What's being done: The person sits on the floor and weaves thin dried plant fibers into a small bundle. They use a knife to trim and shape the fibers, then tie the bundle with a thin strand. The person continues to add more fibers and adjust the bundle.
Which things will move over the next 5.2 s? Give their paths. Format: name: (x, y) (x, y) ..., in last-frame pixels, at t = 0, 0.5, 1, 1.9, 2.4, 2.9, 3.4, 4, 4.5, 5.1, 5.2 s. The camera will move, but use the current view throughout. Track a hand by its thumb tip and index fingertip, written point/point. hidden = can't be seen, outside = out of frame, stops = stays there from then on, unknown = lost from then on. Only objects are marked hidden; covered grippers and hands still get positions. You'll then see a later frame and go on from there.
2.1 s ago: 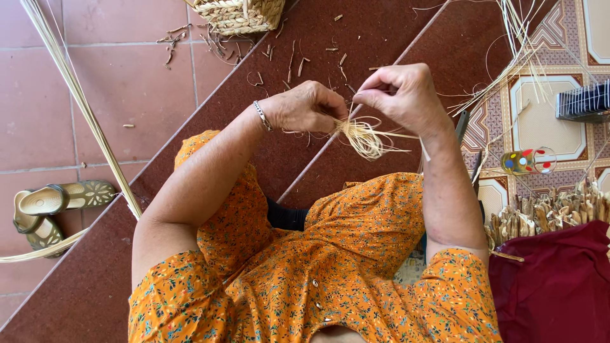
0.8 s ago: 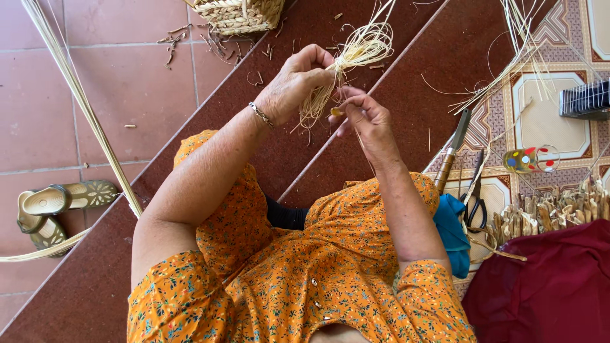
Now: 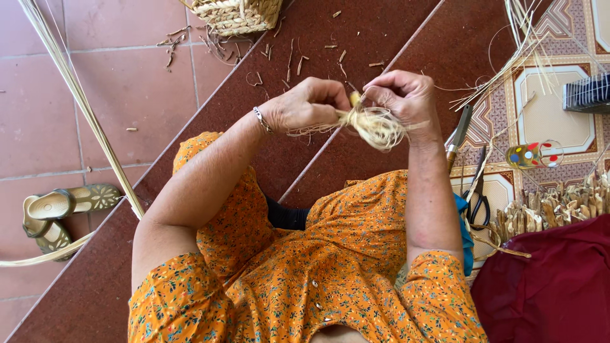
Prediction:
looped bundle of pale fibers: (370, 124) (362, 73) (363, 74) (347, 77) (349, 74) (350, 70) (340, 82) (413, 122) (360, 73) (371, 85) (345, 60)
left hand: (337, 118)/(342, 117) (330, 95)/(346, 81) (341, 92)/(333, 92) (338, 98)/(335, 103) (344, 101)/(347, 102) (349, 98)/(350, 102) (327, 112)/(321, 106) (402, 134)/(404, 127) (366, 82)/(367, 84) (371, 94)/(374, 95) (349, 72)/(347, 72)
right hand: (366, 90)/(368, 84) (345, 109)/(345, 104) (338, 108)/(345, 102) (348, 110)/(351, 107) (354, 103)/(360, 102) (357, 103)/(360, 99) (329, 111)/(331, 113) (480, 138)/(484, 137) (486, 146)/(488, 147) (464, 129)/(462, 129) (468, 123)/(465, 124)

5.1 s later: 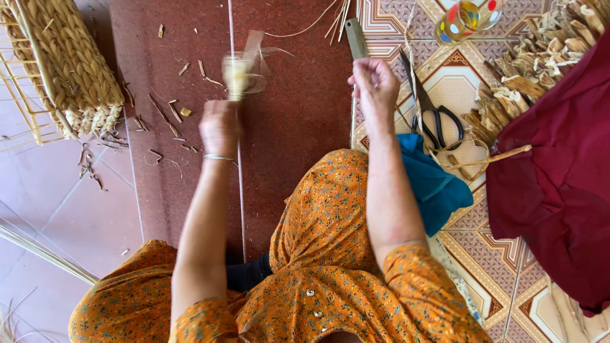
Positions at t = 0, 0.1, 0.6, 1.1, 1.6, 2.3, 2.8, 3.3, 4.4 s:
looped bundle of pale fibers: (236, 78) (190, 81) (203, 92) stops
broad knife with wooden handle: (358, 50) (358, 50) (358, 50) (358, 50) (358, 50) (369, 110) (229, 78) (160, 165) (159, 178)
thin pale reed strip: hidden hidden hidden outside (191, 140) (154, 181) (123, 179) (127, 174) (122, 175)
left hand: (236, 96)/(238, 95) (196, 96)/(193, 98) (213, 118)/(197, 106) (211, 120)/(201, 108) (272, 158)/(281, 131) (201, 157)/(200, 143) (163, 149)/(172, 137) (166, 160)/(172, 153) (167, 170)/(167, 167)
right hand: (353, 53)/(353, 52) (358, 36)/(358, 37) outside (353, 14)/(355, 2) (283, 152)/(281, 146) (362, 65)/(362, 53) (266, 74)/(237, 91) (196, 163)/(170, 146) (203, 177)/(169, 161)

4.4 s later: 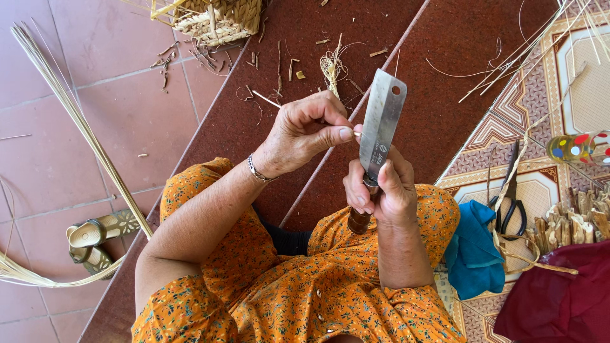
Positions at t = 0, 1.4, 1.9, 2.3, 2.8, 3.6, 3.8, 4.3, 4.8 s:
broad knife with wooden handle: (376, 145) (397, 143) (378, 141) (398, 145) (376, 142) (356, 105) (343, 114) (380, 97) (432, 85)
thin pale reed strip: (305, 114) (309, 123) (316, 130) (330, 134) (339, 140) (411, 89) (412, 81) (406, 110) (396, 127)
left hand: (348, 136)/(345, 133) (345, 134)/(336, 132) (346, 142)/(339, 139) (337, 141)/(329, 140) (341, 143)/(334, 141) (342, 129)/(343, 126) (343, 146)/(336, 155) (325, 156)/(322, 170) (310, 160)/(308, 172)
right hand: (392, 164)/(358, 130) (418, 158)/(356, 130) (400, 155)/(350, 131) (414, 166)/(354, 137) (391, 158)/(352, 133) (363, 137)/(380, 109) (353, 141)/(379, 113) (387, 126)/(409, 109) (427, 111)/(445, 105)

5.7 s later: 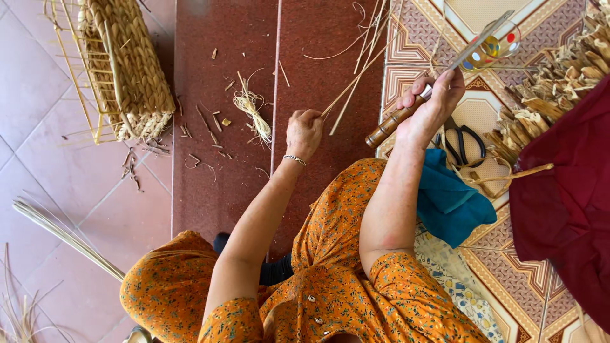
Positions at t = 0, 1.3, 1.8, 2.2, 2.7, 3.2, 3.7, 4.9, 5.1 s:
broad knife with wooden handle: (438, 82) (253, 124) (269, 114) (288, 102) (297, 92) (263, 134) (257, 140) stops
thin pale reed strip: (353, 88) (222, 105) stops
thin pale reed strip: hidden (121, 114) (149, 90) (179, 72) (215, 51) (138, 149) (191, 160) (186, 158) (185, 158)
left hand: (321, 111)/(321, 108) (202, 108)/(205, 102) (183, 109)/(199, 116) (208, 109)/(181, 92) (285, 190)/(291, 187) (220, 128)/(212, 119) (236, 141)/(236, 137) (236, 144)/(232, 142) (236, 144)/(232, 141)
right hand: (457, 71)/(453, 63) (262, 123)/(232, 110) (284, 108)/(252, 103) (302, 97)/(266, 88) (312, 89)/(279, 88) (279, 123)/(242, 124) (270, 143)/(238, 130) (274, 143)/(237, 136) (273, 143)/(238, 136)

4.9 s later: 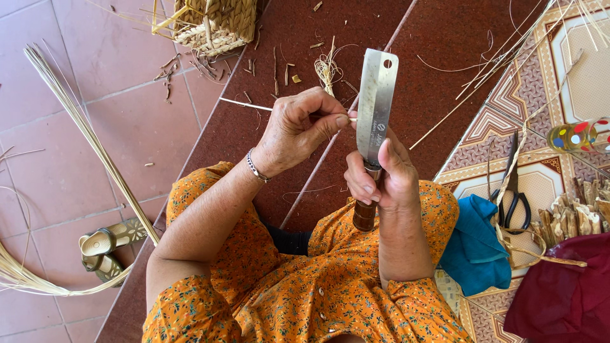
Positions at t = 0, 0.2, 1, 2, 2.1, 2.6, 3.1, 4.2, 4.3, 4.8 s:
broad knife with wooden handle: (373, 133) (372, 131) (367, 128) (361, 129) (361, 130) (358, 133) (375, 131) (346, 105) (348, 108) (430, 82)
thin pale reed strip: (288, 111) (288, 110) (266, 111) (290, 124) (292, 126) (300, 125) (320, 121) (424, 62) (430, 65) (416, 120)
left hand: (346, 122)/(340, 118) (346, 122)/(342, 117) (344, 123)/(342, 115) (339, 121)/(329, 120) (341, 122)/(330, 121) (340, 123)/(328, 122) (334, 122)/(328, 120) (346, 133)/(339, 145) (343, 135)/(337, 148) (299, 158)/(295, 168)
right hand: (394, 142)/(353, 115) (392, 142)/(353, 116) (389, 134)/(349, 114) (378, 141)/(345, 117) (378, 139)/(345, 117) (379, 134)/(336, 121) (398, 140)/(344, 118) (356, 135)/(383, 106) (358, 134)/(382, 111) (427, 110)/(448, 103)

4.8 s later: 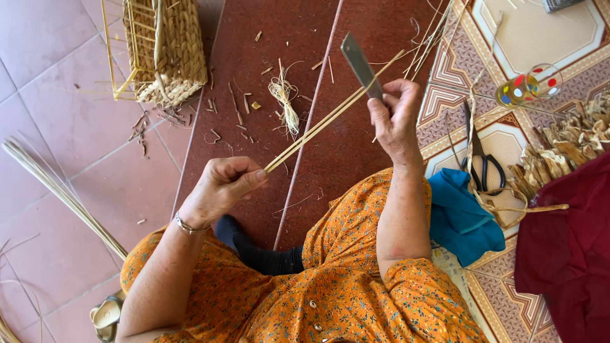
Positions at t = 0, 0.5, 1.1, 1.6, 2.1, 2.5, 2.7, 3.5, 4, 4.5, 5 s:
broad knife with wooden handle: (366, 74) (360, 77) (482, 114) (484, 127) (477, 121) (471, 114) (456, 101) (356, 103) (328, 117) (321, 127) (319, 130)
thin pale reed strip: (332, 114) (333, 117) (351, 90) (407, 95) (403, 89) stops
thin pale reed strip: hidden hidden hidden hidden hidden (412, 49) (401, 51) (263, 56) (240, 118) (247, 120) (246, 120)
left hand: (263, 175)/(263, 186) (269, 179)/(269, 183) (298, 165)/(299, 162) (379, 135)/(368, 135) (400, 83)/(398, 86) (392, 93)/(395, 71) (372, 100)/(378, 91) (317, 86)/(321, 87) (291, 110)/(283, 110) (294, 119)/(288, 116) (294, 122)/(287, 119)
right hand: (371, 100)/(388, 88) (367, 101)/(383, 89) (501, 115)/(494, 108) (505, 129)/(491, 122) (492, 123)/(477, 122) (490, 115)/(476, 108) (473, 101)/(461, 89) (368, 112)/(346, 84) (343, 119)/(301, 105) (339, 130)/(301, 111) (339, 135)/(301, 114)

